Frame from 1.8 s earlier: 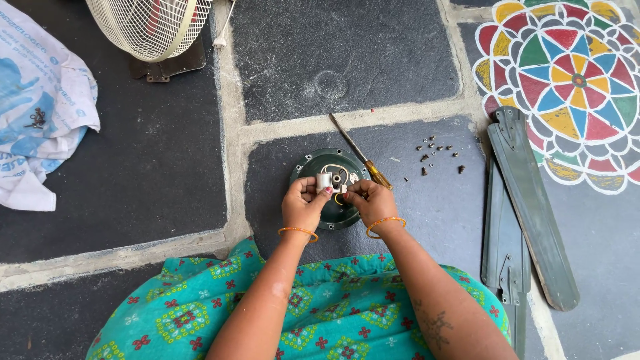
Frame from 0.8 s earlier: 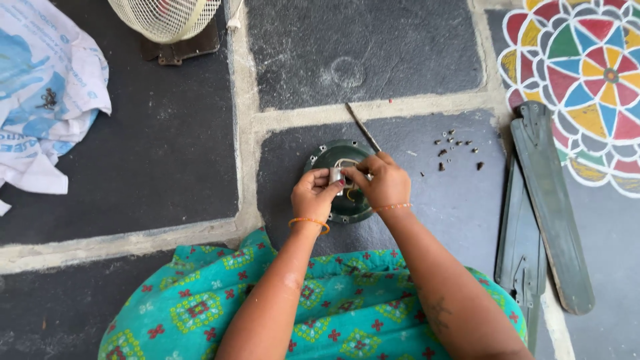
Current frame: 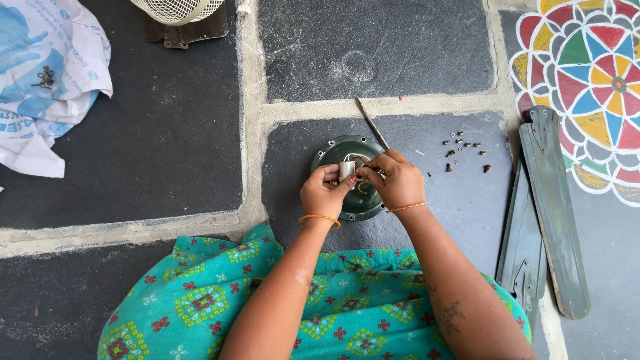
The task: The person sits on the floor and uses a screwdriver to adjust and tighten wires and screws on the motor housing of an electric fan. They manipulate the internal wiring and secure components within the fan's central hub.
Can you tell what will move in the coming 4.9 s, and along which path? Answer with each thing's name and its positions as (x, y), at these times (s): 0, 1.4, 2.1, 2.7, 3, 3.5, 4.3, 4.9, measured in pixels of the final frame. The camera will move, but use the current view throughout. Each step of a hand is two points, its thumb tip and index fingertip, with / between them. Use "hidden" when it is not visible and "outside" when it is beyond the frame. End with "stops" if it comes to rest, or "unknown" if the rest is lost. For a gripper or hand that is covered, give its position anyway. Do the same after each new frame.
dark green fan motor housing: (350, 178) (353, 175) (352, 175) (360, 172) (357, 172) (357, 172) (357, 172) (348, 163)
left hand: (353, 178)/(341, 167) (359, 173)/(338, 159) (359, 174)/(338, 161) (356, 189)/(332, 172) (345, 212)/(324, 190) (324, 244)/(304, 222) (392, 314)/(387, 277) (353, 214)/(351, 168)
right hand: (359, 171)/(369, 168) (431, 175)/(433, 173) (435, 158)/(434, 157) (440, 212)/(441, 210) (444, 227)/(439, 223) (444, 244)/(440, 240) (450, 230)/(440, 223) (373, 193)/(367, 196)

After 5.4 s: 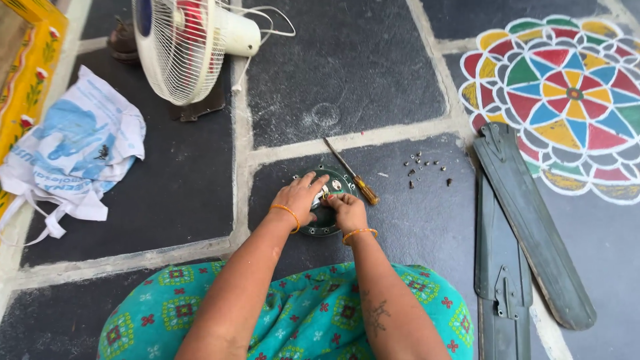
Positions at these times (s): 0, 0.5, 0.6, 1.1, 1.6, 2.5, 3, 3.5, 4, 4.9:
left hand: (312, 219)/(326, 175) (315, 211)/(321, 179) (313, 210)/(321, 180) (318, 216)/(316, 180) (320, 210)/(314, 181) (316, 211)/(316, 169) (313, 209)/(318, 172) (313, 210)/(317, 172) (319, 213)/(318, 178) (320, 213)/(316, 181)
right hand: (332, 197)/(327, 201) (332, 199)/(329, 203) (326, 203)/(325, 206) (325, 198)/(326, 198) (325, 197)/(325, 195) (321, 200)/(327, 197) (320, 202)/(327, 197) (319, 200)/(328, 199) (323, 198)/(329, 197) (356, 171)/(352, 187)

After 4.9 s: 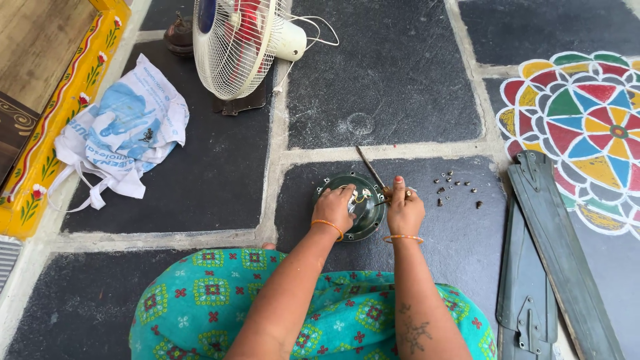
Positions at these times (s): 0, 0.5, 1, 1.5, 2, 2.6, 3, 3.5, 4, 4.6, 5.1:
small thin screwdriver: (391, 200) (379, 205) (380, 199) (381, 193) (382, 194) (377, 199) (377, 200) stops
right hand: (395, 180)/(388, 195) (378, 202)/(387, 205) (379, 194)/(385, 199) (381, 190)/(384, 194) (386, 197)/(388, 191) (378, 204)/(381, 195) (379, 201)/(379, 196) (380, 201)/(379, 195) (382, 199)/(377, 199) stops

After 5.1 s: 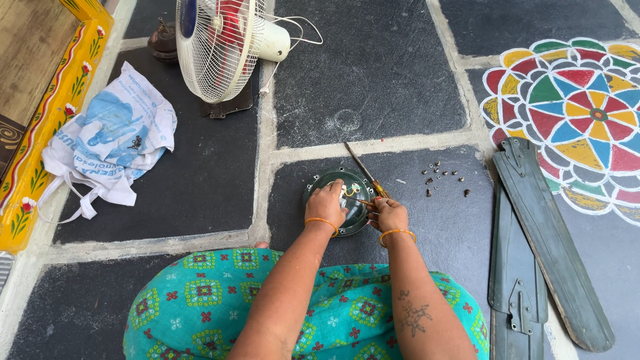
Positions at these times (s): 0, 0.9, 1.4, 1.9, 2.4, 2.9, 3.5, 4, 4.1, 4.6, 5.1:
right hand: (378, 199)/(371, 200) (364, 205)/(365, 206) (364, 199)/(364, 208) (359, 204)/(363, 207) (360, 203)/(365, 215) (361, 203)/(365, 213) (361, 206)/(364, 210) stops

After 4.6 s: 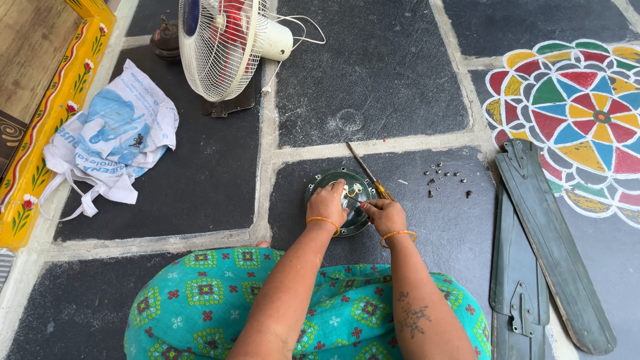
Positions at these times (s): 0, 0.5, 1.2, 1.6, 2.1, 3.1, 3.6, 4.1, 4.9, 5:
left hand: (346, 212)/(341, 181) (346, 212)/(341, 181) (345, 213)/(341, 182) (345, 212)/(340, 180) (344, 213)/(340, 182) (346, 212)/(343, 181) (346, 213)/(342, 182) (346, 215)/(341, 190) (344, 218)/(350, 196) (346, 219)/(351, 194)
right hand: (362, 206)/(365, 207) (363, 206)/(365, 206) (362, 205)/(364, 206) (362, 203)/(365, 210) (360, 207)/(363, 213) (359, 208)/(365, 207) (362, 201)/(367, 201) (360, 197)/(356, 189) (364, 194)/(360, 183) (367, 195)/(369, 182)

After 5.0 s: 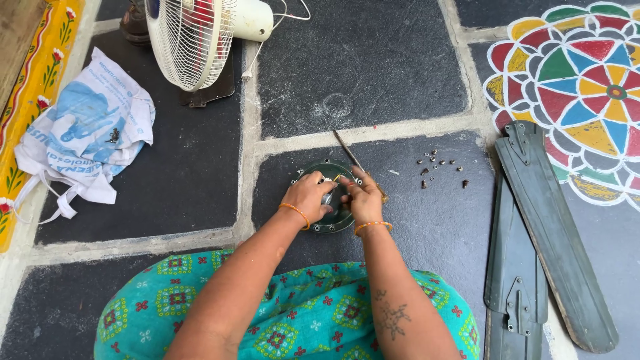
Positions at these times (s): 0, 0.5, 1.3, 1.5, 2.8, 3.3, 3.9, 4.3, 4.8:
right hand: (352, 185)/(354, 170) (348, 201)/(350, 195) (345, 203)/(350, 197) (346, 204)/(349, 198) (346, 196)/(349, 199) (341, 203)/(350, 197) (343, 195)/(351, 202) (342, 200)/(349, 200) (344, 195)/(350, 206)

